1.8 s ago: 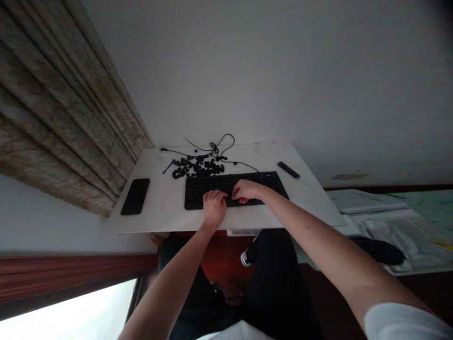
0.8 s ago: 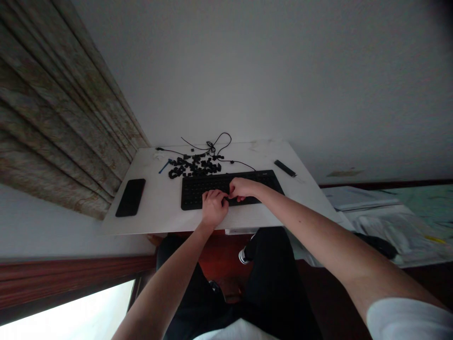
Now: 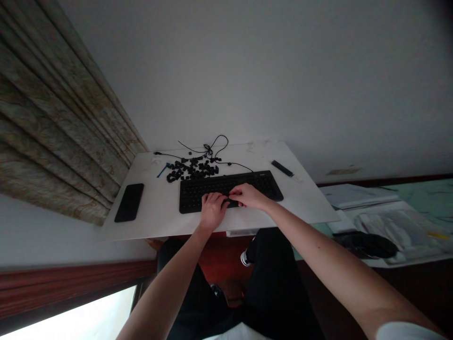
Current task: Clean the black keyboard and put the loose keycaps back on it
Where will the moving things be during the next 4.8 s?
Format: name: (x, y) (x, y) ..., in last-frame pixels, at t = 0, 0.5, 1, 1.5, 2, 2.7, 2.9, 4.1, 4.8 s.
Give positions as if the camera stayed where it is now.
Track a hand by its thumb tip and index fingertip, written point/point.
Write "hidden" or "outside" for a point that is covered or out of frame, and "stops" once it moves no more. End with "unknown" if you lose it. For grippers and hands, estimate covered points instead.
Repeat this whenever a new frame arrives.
left hand: (227, 203)/(228, 200) (227, 203)/(228, 200) (216, 203)/(223, 198) (216, 203)/(224, 200) (217, 203)/(224, 200) (218, 203)/(224, 200) (218, 203)/(225, 200) (178, 199)/(181, 191) (178, 196)/(180, 191)
right hand: (229, 199)/(229, 200) (229, 202)/(228, 204) (230, 198)/(229, 199) (232, 201)/(232, 202) (232, 201)/(233, 201) (233, 202)/(236, 200) (233, 202)/(237, 201) (232, 203)/(234, 208) (203, 169)/(200, 167)

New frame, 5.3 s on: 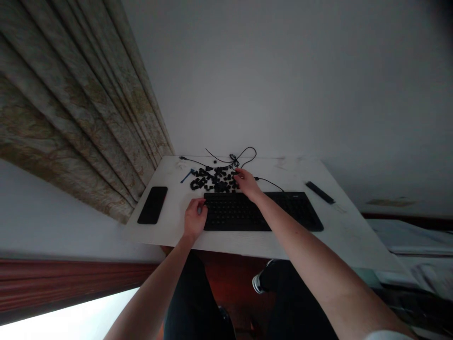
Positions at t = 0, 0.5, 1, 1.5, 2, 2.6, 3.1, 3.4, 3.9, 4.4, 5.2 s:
black keycap: (235, 173) (260, 199) (273, 209) (271, 209) (274, 213) (301, 210) (286, 203) (285, 204) stops
right hand: (234, 176)/(233, 172) (263, 202)/(262, 199) (273, 218)/(276, 207) (271, 218)/(271, 205) (275, 218)/(272, 210) (299, 214)/(299, 209) (285, 209)/(283, 206) (284, 210)/(283, 209) (283, 212)/(282, 206) (282, 210)/(283, 203) (281, 212)/(287, 207)

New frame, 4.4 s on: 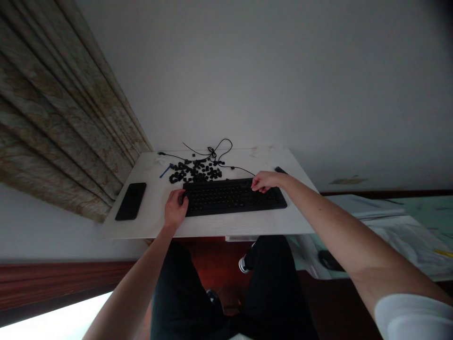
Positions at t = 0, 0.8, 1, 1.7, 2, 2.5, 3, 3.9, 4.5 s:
left hand: (185, 198)/(186, 191) (185, 197)/(186, 191) (186, 198)/(187, 192) (188, 199)/(189, 193) (189, 199)/(189, 192) (193, 198)/(191, 189) (186, 195)/(185, 189) (176, 186)/(177, 180) (179, 170)/(185, 168)
right hand: (252, 192)/(252, 187) (251, 194)/(256, 189) (252, 194)/(258, 189) (251, 195)/(258, 189) (253, 193)/(258, 189) (235, 178)/(239, 180) (195, 170)/(194, 164) (199, 178)/(198, 176) (237, 195)/(237, 193)

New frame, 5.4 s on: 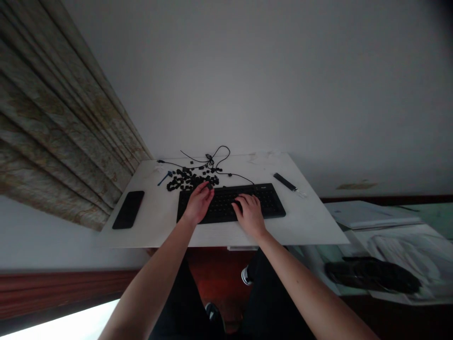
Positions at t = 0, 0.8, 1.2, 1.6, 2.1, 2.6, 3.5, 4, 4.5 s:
black keycap: (210, 186) (234, 206) (237, 201) (243, 198) (245, 198) (240, 211) (240, 210) (240, 212) hidden
left hand: (209, 189)/(206, 184) (233, 209)/(234, 205) (204, 213)/(207, 210) (174, 214)/(178, 210) (176, 214)/(180, 211) (202, 222)/(206, 216) (232, 222)/(238, 213) (231, 222)/(238, 215) (229, 220)/(235, 211)
right hand: (234, 204)/(234, 202) (236, 210)/(232, 207) (239, 206)/(236, 201) (244, 202)/(243, 199) (246, 201)/(245, 199) (238, 213)/(238, 215) (239, 213)/(238, 210) (238, 214)/(242, 212) (244, 208)/(248, 213)

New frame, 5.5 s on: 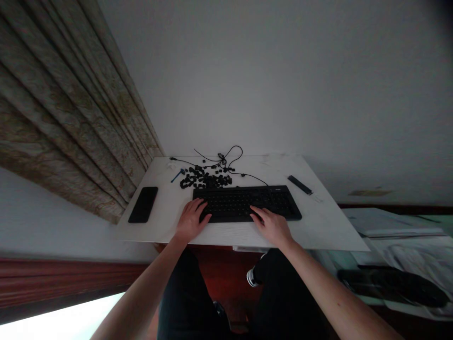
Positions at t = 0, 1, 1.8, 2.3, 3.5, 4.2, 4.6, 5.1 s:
black keycap: hidden (190, 169) (198, 166) (228, 181) (234, 183) (236, 186) stops
left hand: (209, 216)/(209, 205) (203, 208)/(201, 198) (203, 208)/(200, 199) (204, 210)/(202, 201) (222, 218)/(222, 206) (212, 209)/(209, 199) (208, 210)/(207, 203) (210, 188)/(204, 187)
right hand: (253, 217)/(251, 209) (191, 173)/(189, 170) (199, 168)/(197, 165) (225, 184)/(227, 181) (234, 180)/(231, 180) (249, 200)/(250, 190) (250, 203)/(251, 194) (251, 203)/(252, 195)

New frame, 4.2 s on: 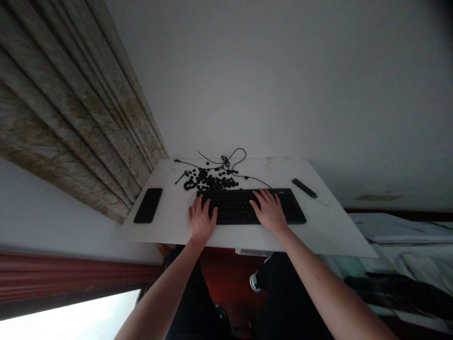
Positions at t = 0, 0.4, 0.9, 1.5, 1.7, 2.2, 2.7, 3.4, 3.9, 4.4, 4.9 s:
left hand: (215, 211)/(212, 201) (211, 212)/(211, 205) (213, 190)/(207, 189) (193, 189)/(189, 184) (196, 190)/(190, 183) (201, 192)/(199, 182) (207, 188)/(203, 178) (203, 182)/(200, 176) (190, 176)/(189, 173) (194, 178)/(194, 174) (196, 179)/(197, 174)
right hand: (252, 202)/(253, 193) (254, 206)/(254, 197) (255, 205)/(256, 197) (255, 204)/(256, 197) (247, 193)/(247, 192) (226, 192)/(231, 188) (214, 191)/(221, 188) (228, 174)/(235, 168) (238, 173)/(237, 174) (236, 174)/(234, 174) (233, 174)/(228, 172)

